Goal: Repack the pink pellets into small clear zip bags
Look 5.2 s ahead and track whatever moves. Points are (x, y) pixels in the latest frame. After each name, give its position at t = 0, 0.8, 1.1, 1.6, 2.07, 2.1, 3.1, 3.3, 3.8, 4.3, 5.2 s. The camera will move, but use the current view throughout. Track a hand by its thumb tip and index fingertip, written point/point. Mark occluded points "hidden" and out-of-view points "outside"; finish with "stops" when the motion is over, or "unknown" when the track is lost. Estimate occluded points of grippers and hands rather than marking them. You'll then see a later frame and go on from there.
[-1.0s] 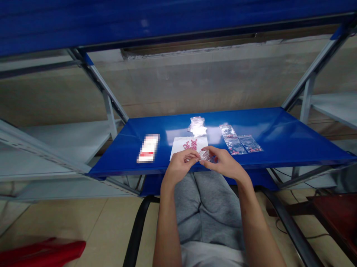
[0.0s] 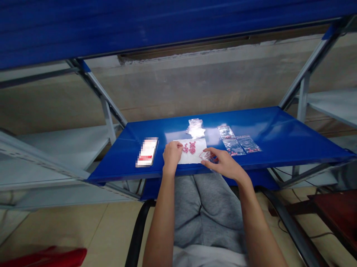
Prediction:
left hand: (181, 148)/(183, 147) (181, 147)/(182, 146) (186, 148)/(184, 146) (197, 156)/(193, 151) (180, 151)/(182, 147) (180, 151)/(183, 147) (197, 153)/(197, 155) (196, 154)/(197, 153) (182, 151)/(182, 150) stops
right hand: (202, 161)/(202, 154) (199, 163)/(199, 155) (197, 163)/(198, 155) (194, 166)/(192, 155) (196, 165)/(195, 154) stops

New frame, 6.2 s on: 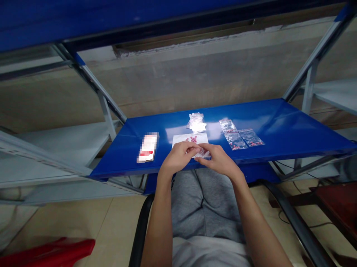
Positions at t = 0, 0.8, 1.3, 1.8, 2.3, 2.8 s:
left hand: (197, 149)/(200, 150) (187, 146)/(187, 147) (201, 153)/(202, 149) (184, 146)/(187, 144) (188, 146)/(190, 145) (201, 148)/(203, 149)

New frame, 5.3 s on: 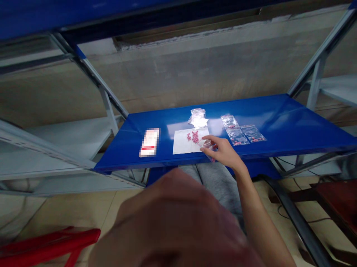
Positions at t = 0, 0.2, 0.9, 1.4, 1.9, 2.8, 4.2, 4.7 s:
left hand: (179, 207)/(162, 215) (177, 131)/(175, 142) (196, 135)/(192, 131) (192, 135)/(193, 139) (204, 141)/(197, 137) (202, 143)/(195, 141) (202, 140)/(197, 137) (207, 141)/(200, 136)
right hand: (201, 149)/(202, 141) (201, 147)/(203, 138) (200, 146)/(203, 137) (200, 145)/(203, 137) (201, 147)/(203, 137) (207, 139)/(208, 144) (202, 148)/(202, 149) (208, 142)/(208, 145)

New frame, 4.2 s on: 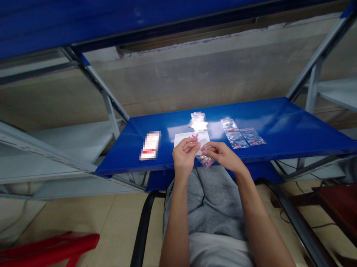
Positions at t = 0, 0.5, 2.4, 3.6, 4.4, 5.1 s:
small clear zip bag: (206, 155) (209, 149) (244, 115) (244, 120) stops
left hand: (202, 144)/(197, 141) (207, 145)/(200, 140) (247, 119)/(237, 114) (214, 120)/(217, 118) (195, 117)/(196, 118) (200, 127)/(202, 127)
right hand: (201, 152)/(201, 153) (207, 146)/(207, 149) (245, 113)/(247, 112) (242, 115)/(241, 113) (207, 124)/(206, 120) (200, 133)/(202, 119)

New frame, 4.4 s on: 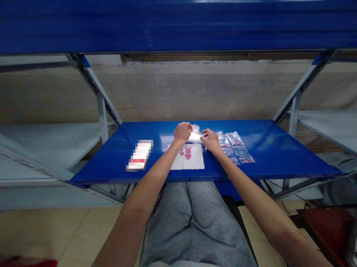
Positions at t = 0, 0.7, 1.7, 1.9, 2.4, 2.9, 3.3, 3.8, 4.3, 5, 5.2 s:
small clear zip bag: (195, 136) (198, 143) (198, 161) (199, 162) (199, 162) (199, 164) (199, 162) (202, 167) (203, 167) (197, 165) (198, 165)
left hand: (191, 129)/(192, 131) (195, 141)/(197, 141) (194, 162)/(195, 160) (196, 161)/(197, 159) (199, 160)/(199, 157) (199, 156)/(197, 157) (200, 155)/(198, 150) (196, 157)/(193, 152) (195, 161)/(197, 154) (194, 161)/(193, 161) (197, 161)/(195, 161)
right hand: (202, 138)/(201, 134) (195, 147)/(198, 133) (191, 168)/(192, 153) (191, 167)/(192, 153) (194, 166)/(194, 153) (202, 154)/(199, 153) (199, 154)/(198, 151) (198, 158)/(199, 150) (199, 158)/(202, 151) (191, 172)/(194, 151) (191, 171)/(193, 154)

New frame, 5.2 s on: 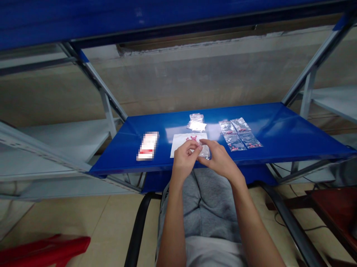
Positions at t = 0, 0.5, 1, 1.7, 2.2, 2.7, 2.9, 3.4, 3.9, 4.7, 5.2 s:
left hand: (202, 148)/(200, 147) (205, 147)/(201, 147) (197, 150)/(195, 147) (187, 144)/(186, 141) (185, 145)/(188, 141) (189, 144)/(189, 140) (196, 148)/(195, 144) (187, 145)/(188, 139) (187, 141)/(188, 137) (202, 147)/(203, 142) (179, 131)/(182, 135)

